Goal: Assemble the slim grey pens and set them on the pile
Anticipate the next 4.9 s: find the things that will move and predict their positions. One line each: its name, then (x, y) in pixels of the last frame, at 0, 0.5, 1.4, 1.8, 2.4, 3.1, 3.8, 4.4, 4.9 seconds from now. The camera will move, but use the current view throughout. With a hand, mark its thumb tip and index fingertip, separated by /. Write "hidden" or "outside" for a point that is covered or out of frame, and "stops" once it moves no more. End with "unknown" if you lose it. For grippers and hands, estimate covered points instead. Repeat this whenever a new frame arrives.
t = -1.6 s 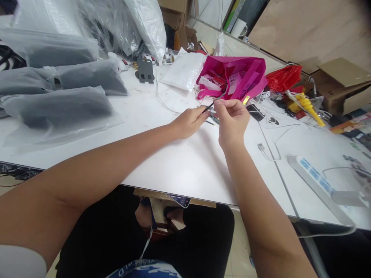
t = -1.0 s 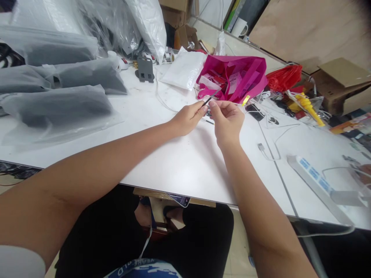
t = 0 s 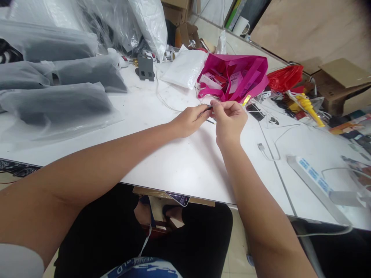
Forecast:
slim grey pen body: (202, 113) (193, 100) (190, 94) (191, 99) (195, 103) (196, 104) (193, 122) (194, 127) (195, 126)
grey pen grip section: hidden hidden hidden hidden (217, 116) (226, 107) (226, 106) (224, 110) (216, 113)
left hand: (211, 112)/(207, 120) (200, 98)/(196, 110) (195, 92)/(192, 106) (197, 97)/(194, 109) (201, 102)/(197, 113) (202, 103)/(199, 115) (211, 114)/(203, 126) (213, 122)/(203, 132) (213, 122)/(206, 131)
right hand: (213, 100)/(217, 108) (232, 98)/(230, 105) (234, 111)/(232, 113) (224, 114)/(226, 115) (216, 116)/(216, 116) (222, 107)/(228, 109) (227, 104)/(236, 108) (226, 104)/(235, 108) (219, 104)/(226, 107)

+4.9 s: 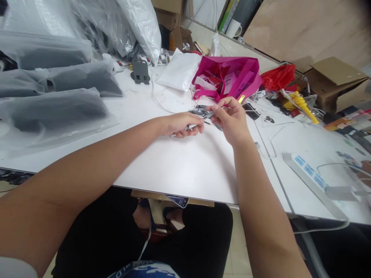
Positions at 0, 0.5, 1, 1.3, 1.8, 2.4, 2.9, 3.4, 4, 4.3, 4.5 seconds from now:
slim grey pen body: (190, 127) (193, 125) (193, 124) (193, 125) (194, 126) (192, 122) (196, 117) stops
grey pen grip section: (210, 114) (210, 114) (210, 113) (209, 113) (207, 114) (206, 110) stops
left hand: (207, 123)/(201, 132) (209, 116)/(202, 128) (207, 114)/(202, 125) (205, 116)/(201, 127) (206, 117)/(201, 123) (204, 107)/(202, 119) (204, 113)/(199, 118) (205, 112)/(200, 120) (202, 108)/(201, 119) (202, 111)/(200, 120) (205, 112)/(200, 118)

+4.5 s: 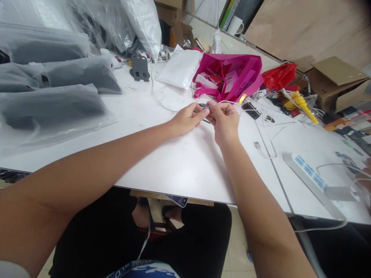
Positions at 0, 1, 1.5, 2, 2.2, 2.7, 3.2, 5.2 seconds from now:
slim grey pen body: (197, 117) (197, 115) (196, 115) (198, 115) (197, 115) (196, 110) stops
right hand: (210, 100)/(216, 109) (211, 100)/(217, 108) (210, 100)/(217, 108) (211, 99)/(217, 109) (211, 99)/(216, 108) (239, 97)/(233, 104) (259, 110)/(261, 115) unknown

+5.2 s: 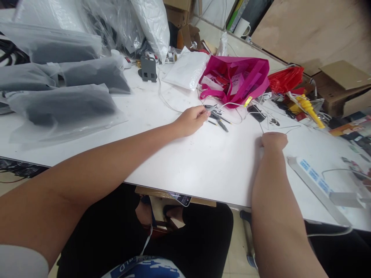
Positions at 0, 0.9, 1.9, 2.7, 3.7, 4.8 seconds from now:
slim grey pen body: (204, 113) (204, 113) (200, 99) (197, 108) (213, 105) (197, 104)
grey pen grip section: (212, 109) (211, 109) (204, 92) (193, 97) (215, 91) (204, 103)
left hand: (210, 112)/(203, 120) (211, 112)/(203, 121) (203, 95)/(201, 109) (196, 91)/(200, 101) (210, 124)/(218, 109) (198, 105)/(199, 101)

